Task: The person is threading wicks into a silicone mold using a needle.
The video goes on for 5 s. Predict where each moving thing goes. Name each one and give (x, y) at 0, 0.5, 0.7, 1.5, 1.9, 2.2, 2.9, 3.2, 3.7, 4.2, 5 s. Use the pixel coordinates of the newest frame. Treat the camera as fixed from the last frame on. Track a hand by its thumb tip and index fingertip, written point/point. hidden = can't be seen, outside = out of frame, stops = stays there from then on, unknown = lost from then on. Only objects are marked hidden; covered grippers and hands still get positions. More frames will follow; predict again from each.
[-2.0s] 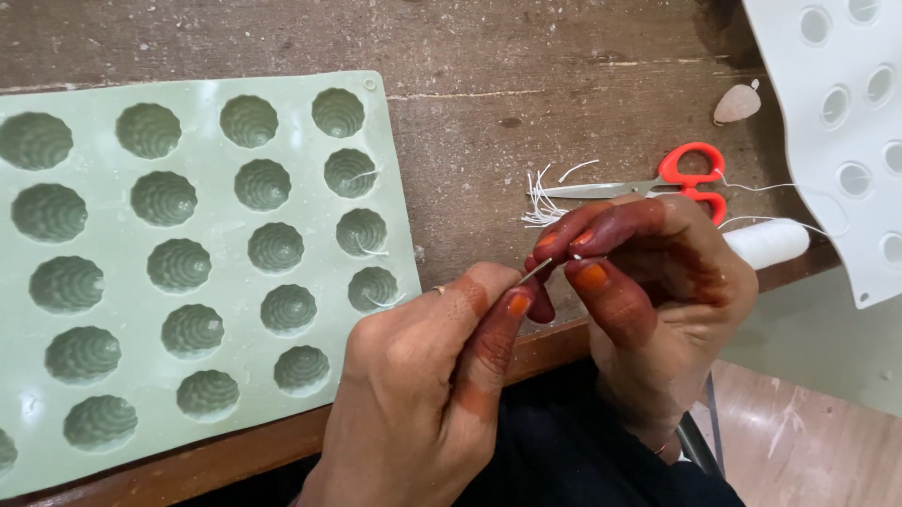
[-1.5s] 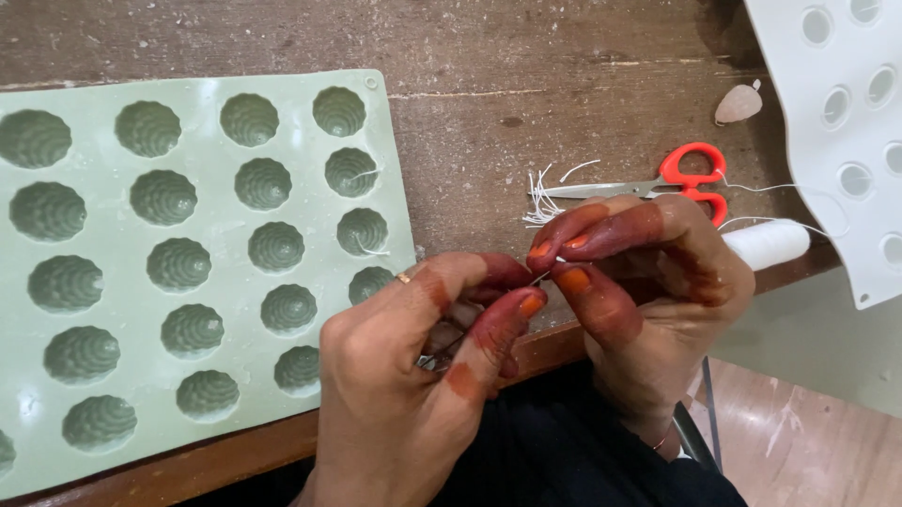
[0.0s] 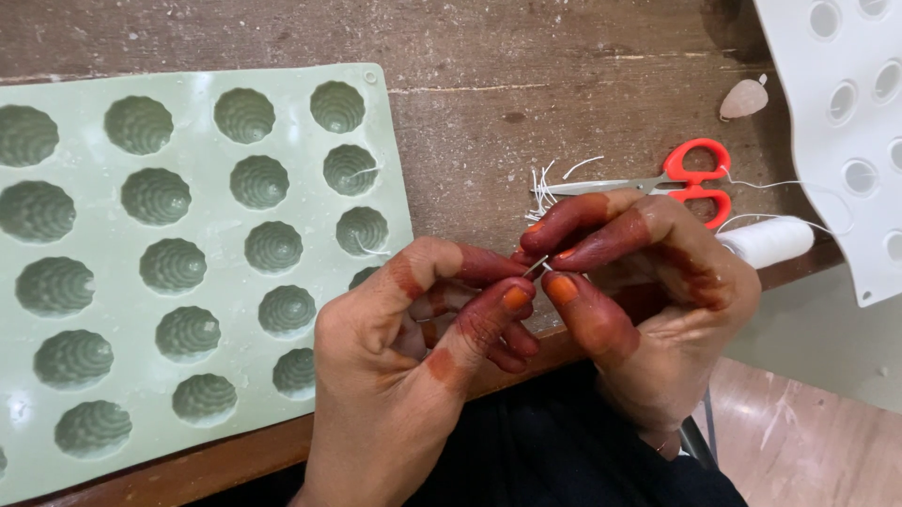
green silicone mold: (175, 265) (175, 265) (175, 265) (175, 265) (175, 265) (175, 265) (175, 265) (175, 265) (175, 265) (175, 265) (121, 286)
long metal needle: (528, 272) (529, 273) (529, 272) (530, 279) (530, 281) (527, 282) (524, 283) (524, 281) (534, 283) (602, 253) (581, 311)
short white wick: (547, 266) (546, 263) (545, 262) (543, 266) (541, 272) (544, 269) (557, 260) (551, 261) (540, 278) (663, 266) (643, 293)
left hand: (512, 302)/(516, 277) (514, 303)/(518, 275) (515, 300)/(518, 278) (518, 299)/(505, 289) (521, 301)/(499, 285) (519, 302)/(501, 285) (514, 301)/(501, 287) (515, 302)/(498, 285) (513, 304)/(510, 283) (283, 110)/(215, 88) (282, 140)/(261, 137)
right hand: (559, 272)/(583, 263) (555, 269)/(580, 252) (555, 268)/(580, 251) (557, 292)/(540, 239) (573, 278)/(564, 268) (586, 263)/(573, 226) (585, 260)/(584, 217) (522, 339)/(543, 298) (531, 264)/(560, 252) (688, 269)/(708, 248) (697, 267)/(698, 245)

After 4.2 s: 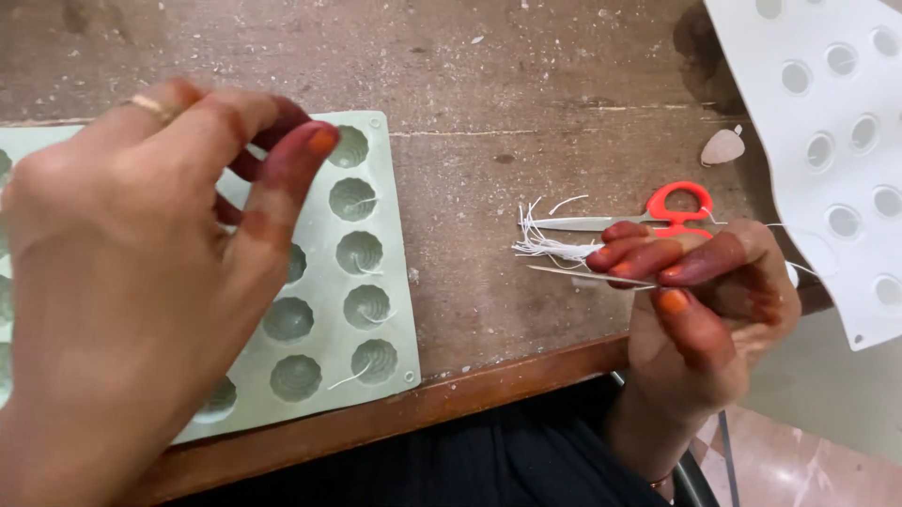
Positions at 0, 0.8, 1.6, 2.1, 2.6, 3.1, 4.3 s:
green silicone mold: (197, 282) (191, 279) (172, 277) (176, 283) (180, 284) (182, 284) (189, 277)
long metal needle: (592, 276) (573, 327) (542, 243) (544, 258) (535, 258) (537, 260) (515, 269)
short white wick: (645, 289) (627, 312) (569, 251) (592, 276) (580, 277) (581, 277) (565, 292)
left hand: (335, 147)/(284, 129) (327, 170)/(310, 167) (375, 295)/(366, 249) (372, 310)/(385, 261) (370, 317)/(382, 262) (371, 319)/(383, 267) (369, 303)/(371, 280)
right hand: (667, 292)/(684, 274) (673, 290)/(675, 271) (661, 260)/(670, 252) (677, 241)/(690, 261) (663, 244)/(683, 250) (665, 250)/(675, 269) (644, 241)/(651, 253)

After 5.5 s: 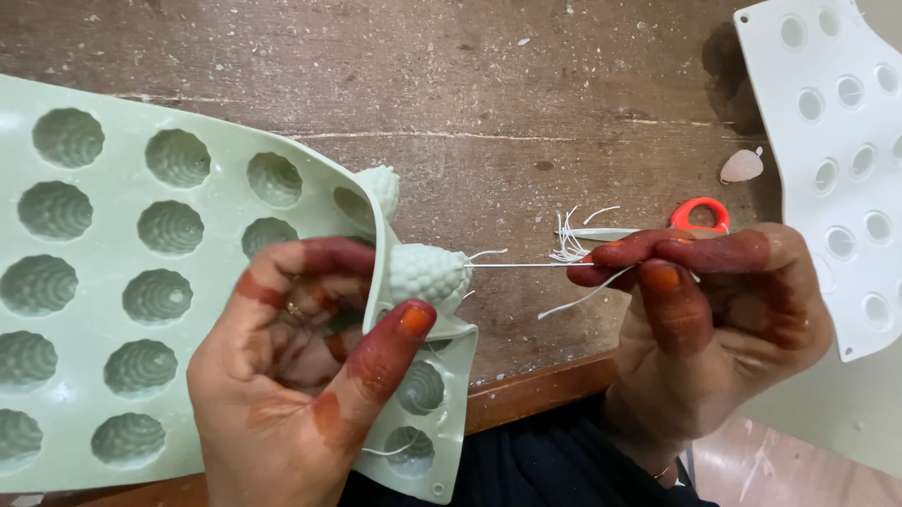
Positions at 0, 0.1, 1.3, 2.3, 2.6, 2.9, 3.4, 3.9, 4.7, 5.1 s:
green silicone mold: (172, 289) (170, 290) (153, 290) (155, 287) (161, 279) (172, 284) (183, 281) (185, 277) (167, 282) (177, 275)
long metal needle: (543, 265) (542, 265) (497, 257) (436, 266) (457, 244) (415, 304) (431, 270) (446, 237) (464, 239) (466, 259)
short white wick: (592, 293) (591, 293) (528, 291) (518, 285) (496, 261) (492, 184) (477, 180) (463, 175) hidden hidden
left hand: (413, 320)/(377, 254) (414, 323)/(366, 247) (336, 285)/(371, 225) (423, 312)/(394, 245) (416, 287)/(393, 257) (440, 263)/(426, 251) (437, 242)/(436, 252) (400, 262)/(424, 257) (461, 310)/(442, 318) (489, 299)/(463, 283)
right hand: (675, 257)/(677, 263) (675, 259)/(677, 261) (591, 262)/(604, 258) (556, 251)/(561, 231) (545, 250)/(537, 193) (429, 363)/(518, 236) (461, 278)/(502, 214) (465, 270)/(483, 193) (461, 263)/(537, 119) (462, 270)/(464, 227)

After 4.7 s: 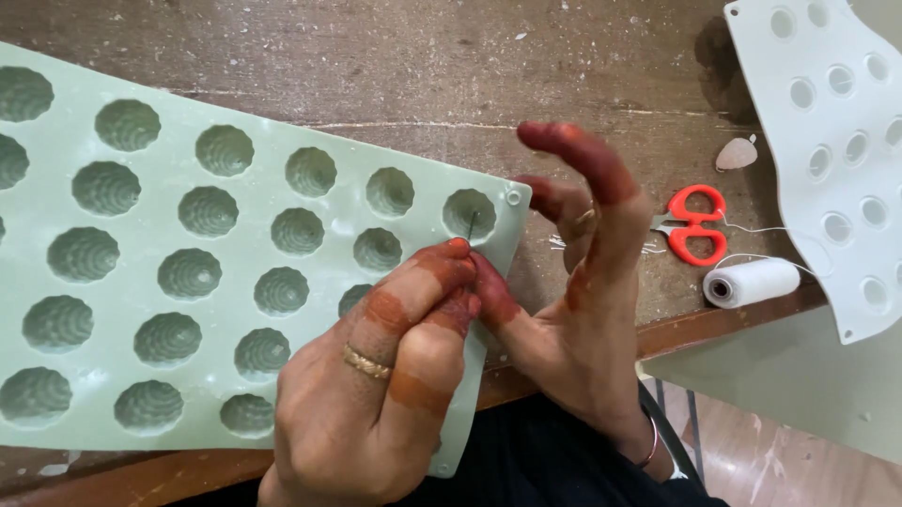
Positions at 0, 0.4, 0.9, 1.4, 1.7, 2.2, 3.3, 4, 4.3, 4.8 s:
green silicone mold: (194, 273) (199, 270) (218, 264) (233, 265) (232, 261) (252, 258) (290, 262) (284, 271) (288, 270) (291, 263)
long metal needle: (469, 235) (471, 254) (554, 211) (598, 211) (667, 188) (704, 170) (672, 175) (664, 175) stops
left hand: (466, 303)/(448, 311) (493, 293)/(468, 276) (505, 285)/(473, 182) (491, 288)/(467, 212) (499, 288)/(471, 203) (380, 255)/(387, 228) (480, 231)/(473, 230) (464, 221)/(476, 205) (470, 218)/(477, 203) (488, 193)/(486, 165)
right hand: (466, 259)/(537, 120) (468, 267)/(469, 225) (516, 239)/(512, 219) (562, 210)/(570, 200) (631, 189)/(612, 199) (684, 194)/(642, 200) (644, 193)/(613, 198) (634, 196)/(606, 210) stops

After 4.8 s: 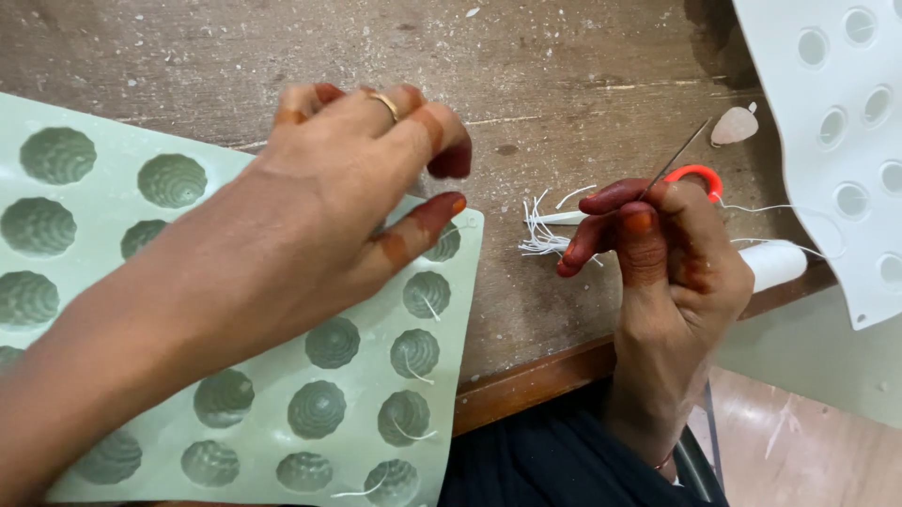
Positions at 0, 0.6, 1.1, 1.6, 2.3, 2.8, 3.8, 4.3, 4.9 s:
green silicone mold: (218, 313) (206, 296) (184, 288) (162, 292) (79, 295) (89, 281) (119, 315) (193, 295) (232, 287)
long metal needle: (662, 173) (734, 221) (775, 201) (776, 206) (762, 212) (768, 210) (678, 223) (643, 220) (627, 229)
left hand: (452, 206)/(450, 171) (278, 501)/(271, 408) outside/(314, 402) outside/(297, 414) outside/(264, 411) outside/(267, 411) outside/(320, 435) (298, 217)/(278, 134) (343, 169)/(318, 116)
right hand: (633, 199)/(599, 209) (703, 241)/(669, 242) (739, 228)/(700, 225) (744, 231)/(705, 225) (733, 240)/(697, 226) (727, 244)/(692, 235) (654, 244)/(634, 228) (622, 242)/(603, 234) (611, 257)/(594, 246)

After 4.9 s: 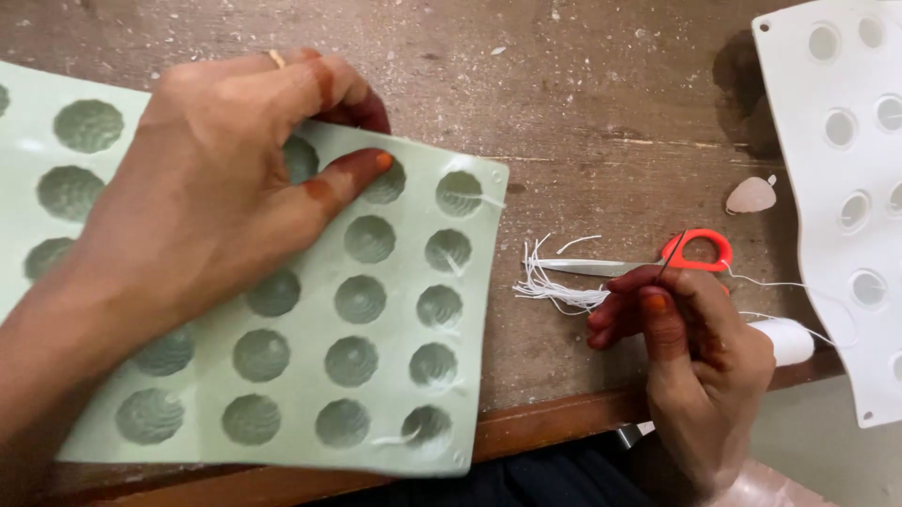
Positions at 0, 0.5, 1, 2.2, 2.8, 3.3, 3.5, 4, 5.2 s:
green silicone mold: (247, 282) (253, 252) (253, 252) (263, 262) (266, 238) stops
long metal needle: (667, 263) (617, 298) hidden (416, 404) (374, 361) (461, 330) (474, 325) (470, 353) (418, 297)
bundle of cut white wicks: (560, 290) (560, 290) (560, 290) (560, 290) (560, 290) (565, 296) (572, 304) (536, 382) (579, 310)
short white wick: hidden hidden hidden hidden hidden hidden hidden (521, 361) (483, 341)
left hand: (380, 170)/(362, 114) (396, 289)/(371, 210) (432, 453)/(436, 425) (387, 370)/(378, 384) (334, 354)/(330, 352) (415, 374)/(430, 342) (460, 375)/(486, 357) (509, 386)/(507, 347) (448, 341)/(448, 317)
right hand: (648, 291)/(628, 278) (606, 320)/(589, 310) (480, 438)/(474, 408) (517, 378)/(518, 325) (618, 308)/(650, 269) (582, 313)/(595, 287) (599, 318)/(615, 293) (563, 364)/(584, 362) (620, 298)/(631, 279)

